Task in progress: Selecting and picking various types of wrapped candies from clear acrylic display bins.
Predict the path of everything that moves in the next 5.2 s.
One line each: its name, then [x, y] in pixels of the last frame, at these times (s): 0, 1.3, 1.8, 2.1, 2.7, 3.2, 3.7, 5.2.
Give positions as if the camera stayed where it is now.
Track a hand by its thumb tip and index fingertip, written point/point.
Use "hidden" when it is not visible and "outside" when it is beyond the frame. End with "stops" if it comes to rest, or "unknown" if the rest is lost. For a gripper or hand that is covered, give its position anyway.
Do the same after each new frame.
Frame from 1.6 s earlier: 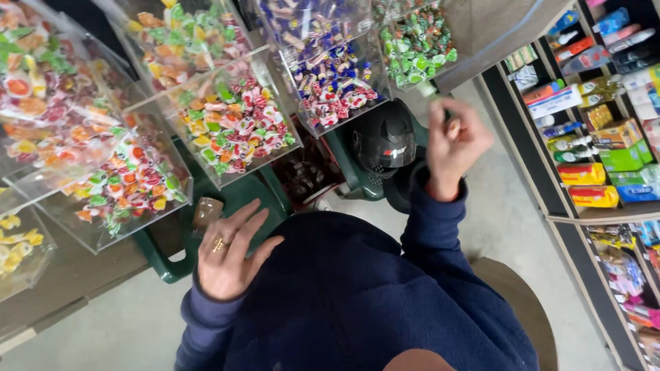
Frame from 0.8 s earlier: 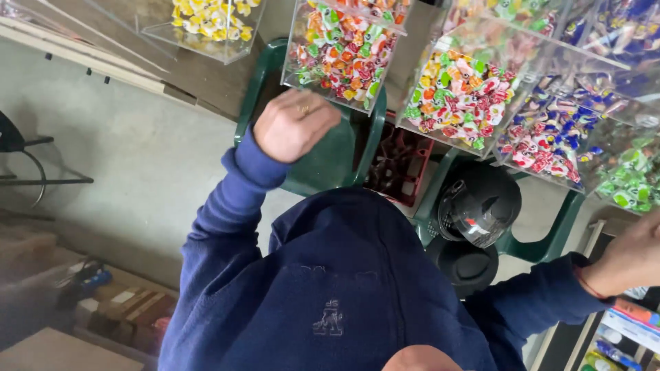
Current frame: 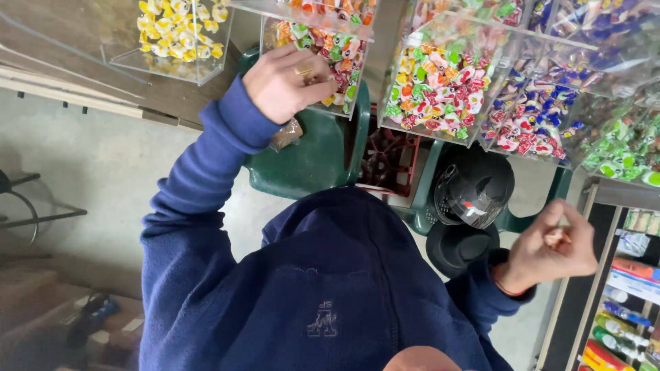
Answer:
bunch of orange-and-white wrapped candies: [557, 238] [456, 221] [446, 226] [449, 225] [482, 119] [500, 121] [467, 198] [459, 160]
white candy with orange oval print: hidden [450, 134] [434, 207] [431, 211] [473, 76] [469, 67] stops
left hand: [315, 95]/[325, 90] [410, 155]/[433, 140] [410, 215]/[425, 208] [405, 217]/[419, 209] [356, 192]/[357, 185] [298, 114]/[308, 98] [320, 78]/[320, 73] [311, 54]/[312, 48]
right hand: [558, 203]/[557, 207] [433, 196]/[444, 187] [415, 212]/[425, 198] [417, 215]/[425, 211] [469, 94]/[481, 92] [471, 106]/[496, 120] [445, 164]/[462, 180] [445, 128]/[459, 128]

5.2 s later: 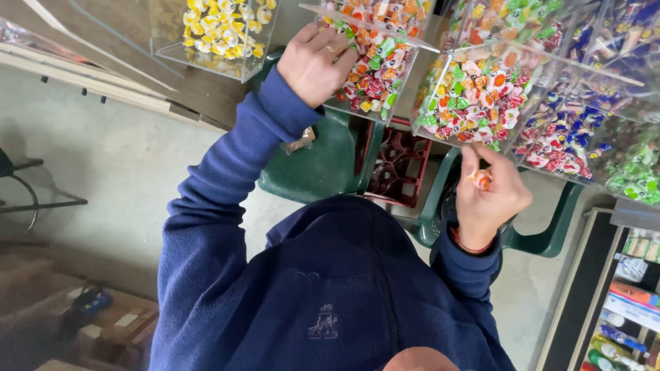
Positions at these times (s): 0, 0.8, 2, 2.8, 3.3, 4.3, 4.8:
bunch of orange-and-white wrapped candies: [482, 179] [636, 246] [525, 260] [441, 246] [638, 225] [555, 261] [506, 262]
green wrapped candy: [348, 33] [638, 209] hidden hidden hidden hidden hidden
left hand: [347, 65]/[348, 60] [401, 219]/[409, 202] [360, 68]/[362, 61] [408, 226]/[428, 224] [404, 227]/[422, 208] [318, 78]/[318, 70] [363, 129]/[379, 118]
right hand: [471, 148]/[484, 149] [630, 214]/[639, 214] [508, 233]/[506, 239] [413, 232]/[428, 207] [647, 208]/outside [544, 230]/[546, 224] [478, 222]/[489, 219]

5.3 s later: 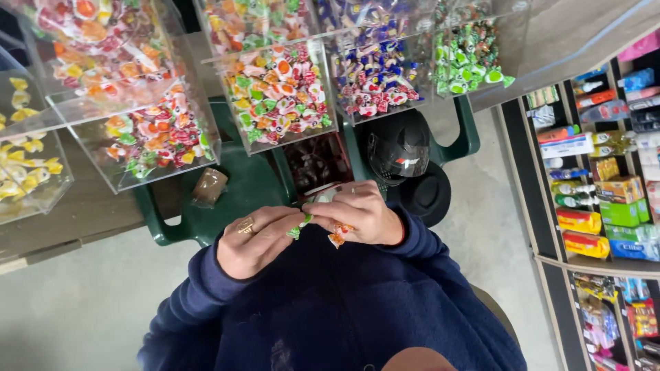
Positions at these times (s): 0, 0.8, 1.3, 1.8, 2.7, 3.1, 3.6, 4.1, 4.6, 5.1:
bunch of orange-and-white wrapped candies: [339, 234] [479, 102] [405, 169] [371, 192] [335, 212] [320, 233] [450, 158] [447, 108] [408, 118] [325, 170]
green wrapped candy: [300, 226] [471, 77] hidden hidden hidden hidden hidden hidden hidden hidden
orange-and-white wrapped candy: hidden hidden hidden hidden hidden [284, 225] [411, 139] [410, 84] [367, 91] [284, 180]
left hand: [296, 233]/[299, 215] [246, 239]/[242, 224] [143, 140]/[142, 133] [152, 124]/[149, 119] [157, 158]/[148, 161] [268, 234]/[268, 227] [299, 223]/[292, 206] [299, 228]/[292, 208] [292, 236]/[282, 217] [294, 199]/[274, 168]
right hand: [312, 218]/[310, 205] [468, 76]/[463, 97] [383, 151]/[390, 157] [346, 176]/[357, 182] [302, 201]/[305, 193] [289, 230]/[287, 216] [431, 140]/[428, 136] [423, 88]/[429, 85] [374, 98]/[382, 95] [302, 171]/[301, 173]

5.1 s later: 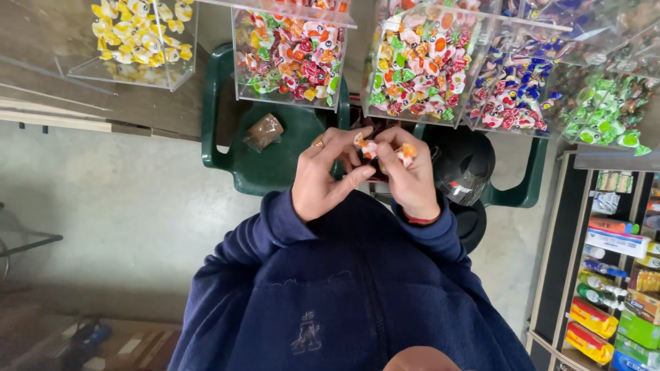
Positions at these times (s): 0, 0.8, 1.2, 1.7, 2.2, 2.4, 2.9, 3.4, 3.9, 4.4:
bunch of orange-and-white wrapped candies: [406, 155] [362, 175] [365, 185] [356, 190] [343, 196] [343, 199] [344, 196] [335, 208] [345, 216] [342, 175]
left hand: [372, 168]/[366, 131] [357, 198]/[351, 156] [258, 76]/[255, 72] [295, 194]/[303, 186] [275, 138]/[276, 129] [280, 99]/[280, 91] [245, 107]/[243, 102] [113, 32]/[88, 19] [299, 73]/[302, 60] [258, 92]/[253, 85]
right hand: [385, 147]/[380, 148] [376, 157]/[357, 166] [384, 163]/[358, 183] [346, 185]/[343, 171] [331, 198]/[330, 197] [334, 199]/[336, 201] [338, 191]/[338, 198] [327, 201]/[330, 208] [346, 240]/[341, 222] [331, 181]/[341, 191]

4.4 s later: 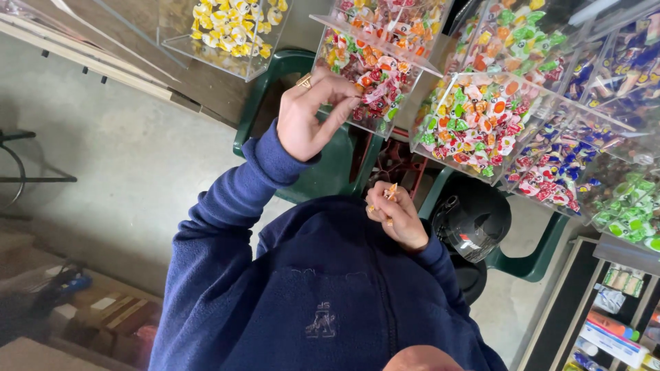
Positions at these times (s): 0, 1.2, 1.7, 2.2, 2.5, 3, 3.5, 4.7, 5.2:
bunch of orange-and-white wrapped candies: [389, 196] [577, 233] [582, 223] [546, 248] [537, 246] [437, 232] [603, 228] [488, 242] [435, 226]
red-and-white wrapped candy: [363, 95] [558, 203] hidden hidden hidden hidden hidden hidden hidden
red-and-white wrapped candy: hidden hidden hidden hidden hidden [412, 214] [594, 194] hidden hidden
left hand: [354, 101]/[352, 94] [416, 221]/[441, 220] [342, 172]/[361, 158] [355, 83]/[357, 80] [356, 78]/[360, 74] [415, 226]/[421, 211] [403, 229]/[417, 197] [359, 92]/[361, 88] [408, 205]/[410, 201]
right hand: [378, 198]/[384, 210] [569, 207]/[564, 209] [570, 205]/[577, 200] [539, 223]/[534, 227] [526, 221]/[524, 228] [407, 220]/[418, 211] [586, 205]/[598, 213] [467, 217]/[476, 220] [410, 214]/[422, 198]

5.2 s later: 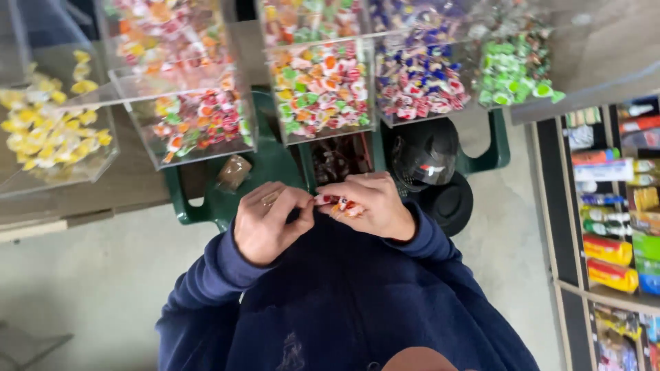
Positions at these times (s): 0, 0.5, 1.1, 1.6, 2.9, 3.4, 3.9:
bunch of orange-and-white wrapped candies: [349, 208] [475, 104] [473, 157] [430, 181] [354, 190] [367, 199] [367, 196]
left hand: [311, 206]/[304, 205] [320, 236]/[317, 198] [205, 104]/[204, 94] [212, 103]/[202, 90] [325, 228]/[338, 202] [309, 91]/[304, 93] [296, 91]/[288, 85]
right hand: [323, 210]/[322, 192] [463, 99]/[479, 88] [450, 148]/[458, 151] [406, 169]/[417, 172] [357, 167]/[348, 175] [371, 179]/[361, 187] [373, 176]/[363, 185]

